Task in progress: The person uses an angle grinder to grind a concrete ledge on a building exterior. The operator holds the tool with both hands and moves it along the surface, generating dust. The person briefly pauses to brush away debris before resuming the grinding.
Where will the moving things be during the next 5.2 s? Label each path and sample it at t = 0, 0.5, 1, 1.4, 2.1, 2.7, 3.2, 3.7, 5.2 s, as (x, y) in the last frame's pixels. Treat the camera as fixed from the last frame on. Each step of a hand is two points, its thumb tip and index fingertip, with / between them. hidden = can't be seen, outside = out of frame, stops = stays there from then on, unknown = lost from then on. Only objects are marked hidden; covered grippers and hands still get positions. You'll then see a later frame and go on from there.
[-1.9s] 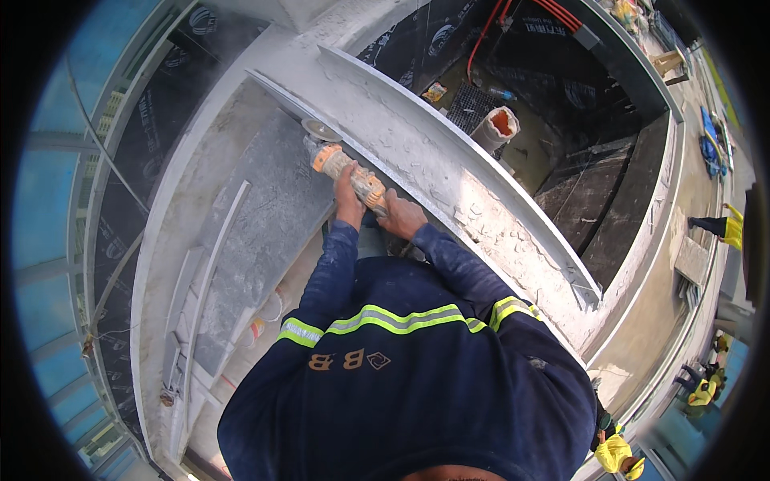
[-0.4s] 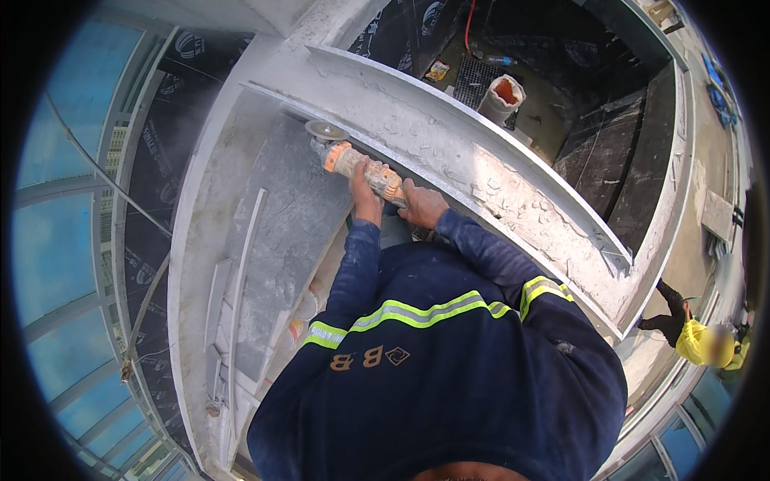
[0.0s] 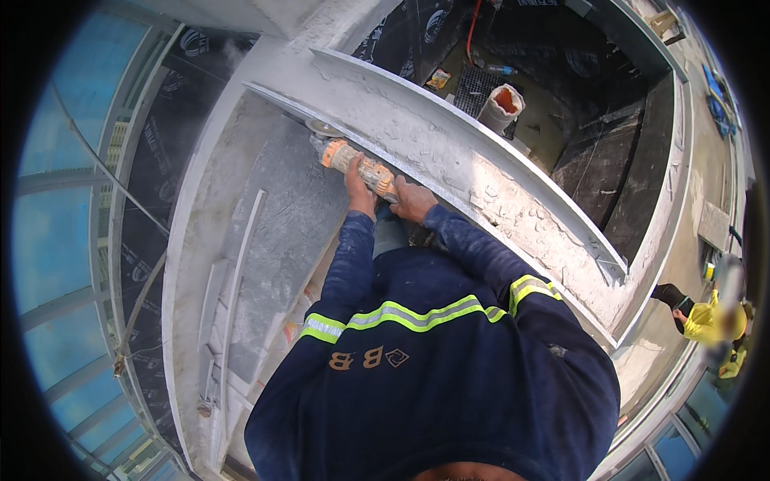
left hand: (358, 155)/(361, 157) (365, 166)/(369, 164) (362, 159)/(367, 159) (363, 160)/(366, 161) (363, 160)/(367, 163) (366, 166)/(370, 166) (362, 158)/(366, 158) (370, 167)/(373, 168) (362, 158)/(365, 159)
right hand: (395, 206)/(402, 188) (402, 218)/(412, 199) (401, 209)/(408, 192) (401, 212)/(408, 193) (401, 212)/(408, 194) (405, 218)/(413, 199) (399, 208)/(406, 191) (406, 220)/(415, 201) (397, 210)/(407, 192)

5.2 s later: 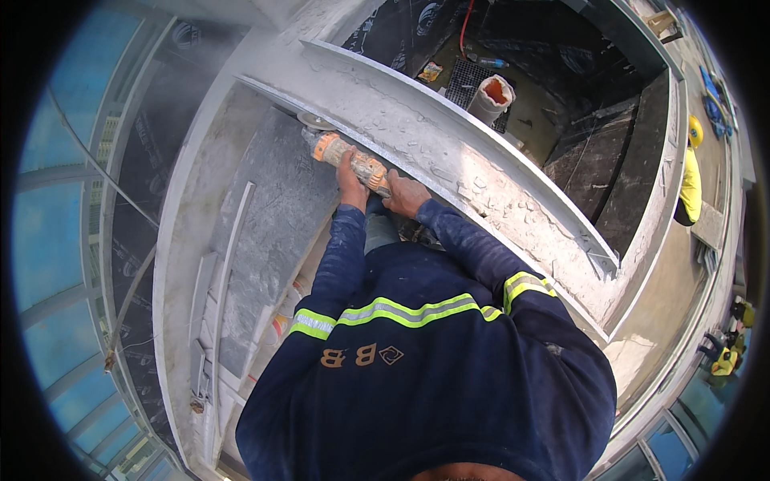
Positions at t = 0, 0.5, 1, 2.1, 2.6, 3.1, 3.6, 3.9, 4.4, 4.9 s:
left hand: (350, 148)/(353, 150) (361, 160)/(364, 162) (352, 148)/(354, 150) (354, 150)/(357, 152) (362, 160)/(365, 160) (354, 150)/(358, 150) (362, 161)/(366, 162) (357, 154)/(361, 156) stops
right hand: (385, 201)/(395, 182) (396, 215)/(406, 194) (388, 202)/(396, 182) (388, 204)/(398, 184) (398, 215)/(407, 195) (388, 202)/(398, 183) (397, 216)/(409, 196) (396, 207)/(404, 188) (399, 213)/(408, 194) (393, 206)/(403, 188)

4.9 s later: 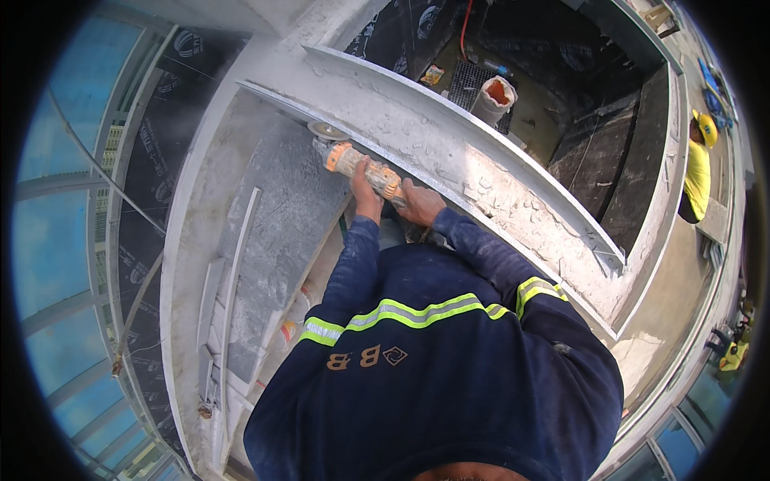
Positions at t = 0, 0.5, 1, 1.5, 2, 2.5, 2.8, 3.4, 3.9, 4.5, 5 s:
right hand: (398, 209)/(408, 190) (405, 215)/(413, 197) (403, 211)/(411, 193) (408, 220)/(416, 201) (401, 210)/(411, 192) (406, 218)/(416, 199) (408, 220)/(418, 200) (405, 215)/(415, 196) (409, 218)/(417, 198) (410, 220)/(418, 201) (407, 213)/(415, 195)

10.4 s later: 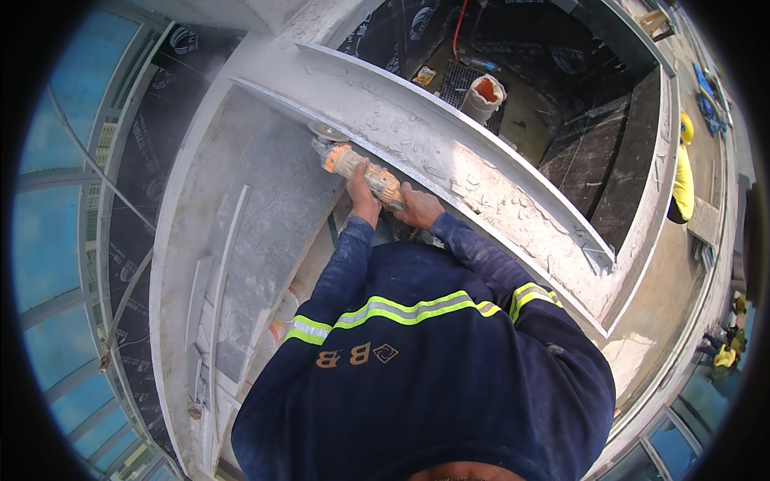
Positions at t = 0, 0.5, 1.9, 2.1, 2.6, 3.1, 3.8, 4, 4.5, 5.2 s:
orange angle grinder: (359, 168) (365, 173) (357, 169) (361, 174) (361, 172) (364, 174) (359, 169) (362, 172) (366, 176) (370, 180)
left hand: (364, 161)/(366, 161) (371, 169)/(373, 169) (361, 161)/(366, 160) (365, 167)/(369, 166) (367, 165)/(370, 166) (370, 168)/(372, 169) (364, 161)/(366, 163) (369, 165)/(370, 167) (372, 169)/(375, 170) (376, 173)/(377, 173)
right hand: (399, 213)/(408, 195) (405, 223)/(415, 202) (398, 216)/(407, 197) (404, 221)/(413, 203) (401, 219)/(411, 199) (405, 223)/(414, 204) (399, 215)/(408, 196) (403, 220)/(413, 200) (407, 223)/(417, 204) (411, 227)/(420, 208)

